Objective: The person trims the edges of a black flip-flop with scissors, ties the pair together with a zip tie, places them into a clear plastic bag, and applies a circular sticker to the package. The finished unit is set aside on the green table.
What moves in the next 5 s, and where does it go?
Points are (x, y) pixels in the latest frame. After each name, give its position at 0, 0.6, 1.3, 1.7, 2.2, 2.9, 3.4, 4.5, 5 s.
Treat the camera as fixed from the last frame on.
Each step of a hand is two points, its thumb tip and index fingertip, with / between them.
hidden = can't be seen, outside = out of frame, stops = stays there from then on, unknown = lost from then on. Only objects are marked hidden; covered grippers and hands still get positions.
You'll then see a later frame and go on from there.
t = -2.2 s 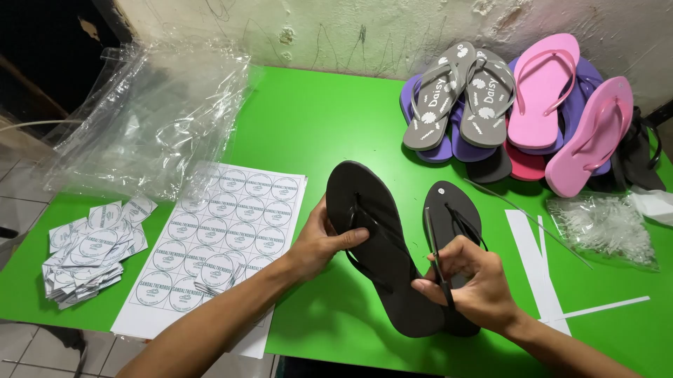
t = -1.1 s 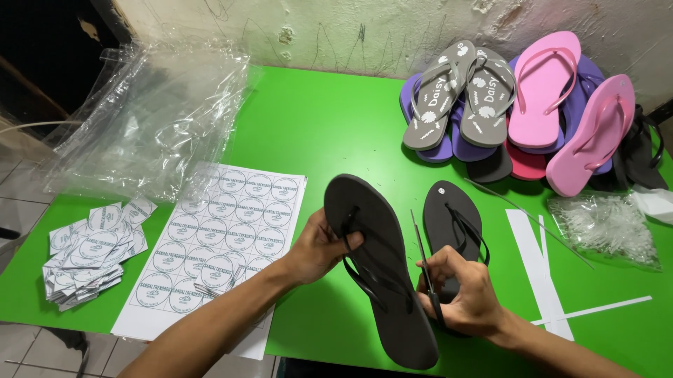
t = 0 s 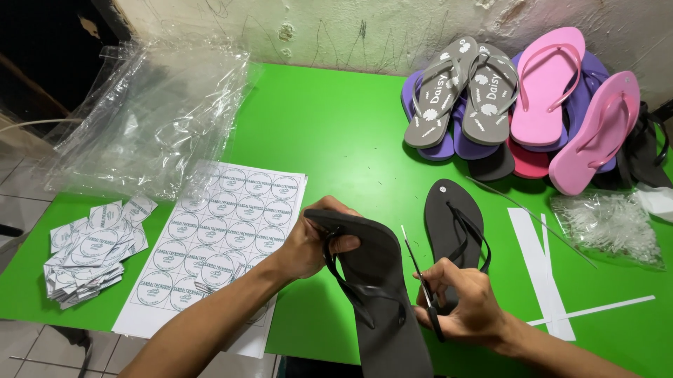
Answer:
scissors: (423, 281) (421, 277) (424, 275) (424, 275) (424, 274) (425, 272) (427, 270) stops
left hand: (357, 242)/(352, 223) (353, 240)/(346, 222) (357, 242)/(353, 221) (360, 243)/(357, 221) (361, 244)/(364, 229) (365, 249)/(374, 236) (366, 247)/(373, 235) (369, 251)/(378, 240) (371, 254)/(378, 243)
right hand: (410, 304)/(426, 287) (406, 301)/(424, 272) (408, 300)/(433, 277) (408, 297)/(431, 279) (409, 303)/(439, 284) (408, 297)/(447, 285) (410, 290)/(445, 279) (410, 294)/(451, 285) (411, 292)/(442, 276)

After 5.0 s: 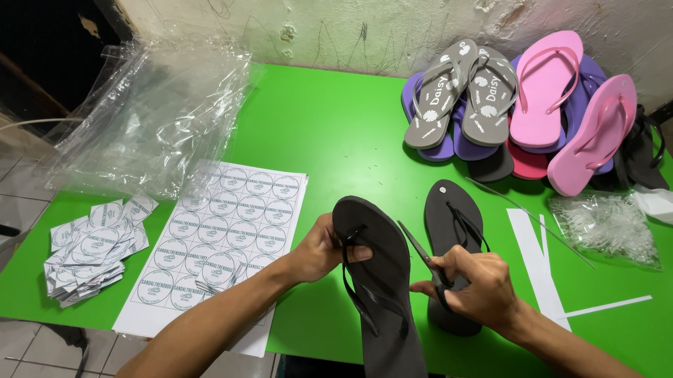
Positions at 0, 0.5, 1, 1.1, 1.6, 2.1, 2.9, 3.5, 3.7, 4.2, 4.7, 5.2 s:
black flip-flop: (381, 290) (379, 242) (381, 241) (381, 239) (365, 247) (365, 254) (370, 255) stops
scissors: (430, 266) (427, 259) (439, 268) (443, 271) (435, 261) (416, 278) (417, 277) (418, 276) (421, 274) (420, 277) (421, 274) (421, 271)
left hand: (373, 253)/(380, 242) (362, 220)/(352, 184) (375, 242)/(379, 217) (379, 249)/(385, 238) (357, 233)/(356, 212) (355, 241)/(348, 225) (357, 242)/(349, 225) (357, 239)/(349, 225) (357, 239)/(349, 225) (361, 242)/(353, 233) (364, 244)/(352, 232) (366, 246)/(361, 230)
right hand: (413, 291)/(443, 275) (412, 287)/(425, 269) (417, 284)/(439, 274) (418, 284)/(438, 272) (415, 289)/(433, 262) (401, 308)/(431, 284) (402, 306)/(431, 286) (404, 297)/(436, 291) (406, 302)/(432, 278) (403, 293)/(440, 289) (404, 304)/(440, 284) (404, 306)/(440, 281)

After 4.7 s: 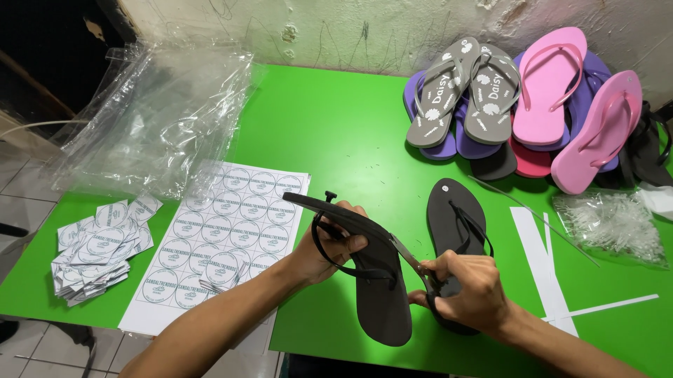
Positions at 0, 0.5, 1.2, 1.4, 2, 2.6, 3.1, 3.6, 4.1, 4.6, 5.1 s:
left hand: (365, 242)/(353, 231) (367, 244)/(362, 228) (369, 246)/(361, 242) (369, 247)/(359, 243) (371, 248)/(371, 239) (372, 250)/(367, 243) (373, 250)/(357, 243) (374, 252)/(376, 241) (373, 250)/(374, 241) (376, 251)/(378, 242) (365, 242)/(362, 233)
right hand: (406, 303)/(442, 282) (406, 304)/(442, 279) (405, 300)/(441, 280) (406, 304)/(442, 281) (403, 297)/(436, 284) (403, 293)/(436, 281) (407, 295)/(437, 279) (403, 290)/(440, 280) (405, 288)/(438, 276) (405, 289)/(439, 276) (405, 308)/(427, 273)

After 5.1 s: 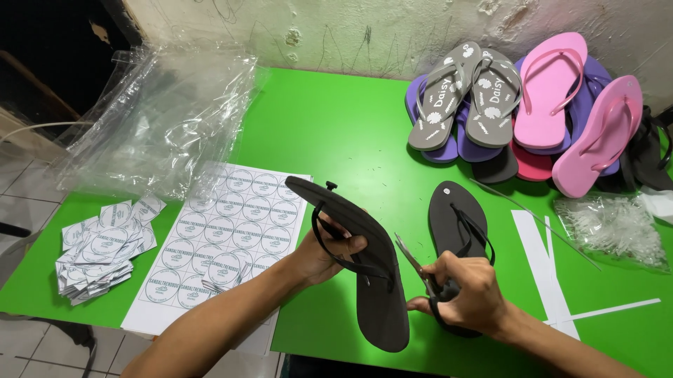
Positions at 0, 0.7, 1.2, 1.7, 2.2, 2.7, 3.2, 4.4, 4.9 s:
black flip-flop: (373, 250) (374, 255) (374, 252) (360, 222) (359, 212) (340, 217) (341, 218) (345, 218) (351, 221)
scissors: (424, 275) (420, 280) (419, 280) (434, 264) (432, 266) (422, 276) stops
left hand: (367, 243)/(364, 234) (364, 244)/(349, 233) (366, 244)/(353, 233) (358, 221)/(363, 208) (364, 237)/(349, 231) (358, 230)/(349, 217) (357, 230)/(347, 217) (360, 233)/(351, 218) (365, 238)/(355, 221)
right hand: (407, 310)/(428, 274) (402, 305)/(431, 289) (402, 305)/(435, 292) (416, 298)/(439, 282) (412, 298)/(431, 274) (403, 299)/(434, 280) (403, 303)/(431, 280) (405, 298)/(438, 284) (404, 307)/(436, 278)

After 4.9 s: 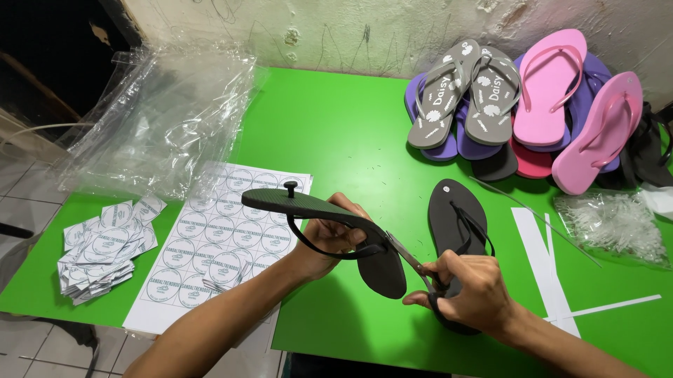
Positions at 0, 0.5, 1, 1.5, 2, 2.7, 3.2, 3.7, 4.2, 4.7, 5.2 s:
black flip-flop: (350, 219) (351, 219) (342, 217) (345, 223) (348, 224) (350, 224) (353, 224) (358, 224) (365, 212) (310, 206) (296, 205)
left hand: (364, 236)/(355, 220) (365, 235)/(357, 219) (360, 233)/(351, 218) (363, 239)/(355, 223) (365, 241)/(359, 226) (368, 241)/(358, 228) (370, 243)/(360, 230) (373, 244)/(365, 229) (377, 232)/(382, 223) (361, 230)/(352, 216) (354, 224)/(340, 211)
right hand: (404, 305)/(435, 276) (404, 298)/(440, 281) (408, 314)/(435, 280) (402, 300)/(439, 284) (403, 310)/(432, 275) (404, 310)/(434, 276) (404, 303)/(436, 276) (403, 303)/(435, 279) (412, 283)/(422, 273) (412, 306)/(437, 275) (408, 300)/(442, 283)

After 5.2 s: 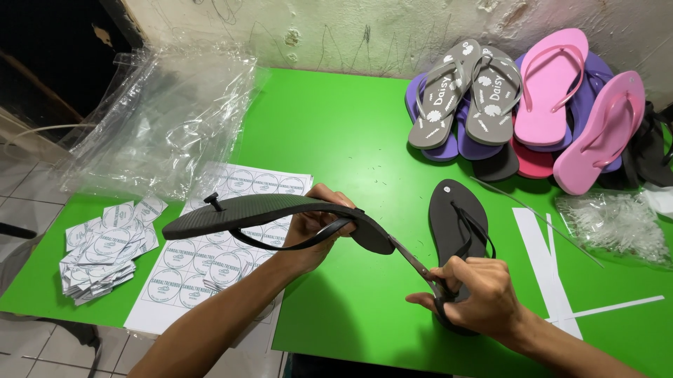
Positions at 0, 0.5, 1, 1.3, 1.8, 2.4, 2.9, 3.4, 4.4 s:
black flip-flop: (296, 206) (297, 205) (298, 206) (301, 206) (301, 205) (307, 208) (311, 212) (311, 212) (318, 215)
left hand: (354, 225)/(340, 211) (356, 229)/(342, 214) (356, 227)/(344, 215) (353, 225)/(345, 216) (358, 230)/(344, 215) (359, 231)/(349, 219) (358, 233)/(351, 220) (357, 233)/(350, 220) (361, 237)/(356, 228)
right hand: (408, 301)/(443, 284) (408, 310)/(438, 281) (413, 312)/(441, 277) (410, 310)/(441, 278) (411, 317)/(443, 278) (410, 307)/(445, 280) (410, 312)/(441, 278) stops

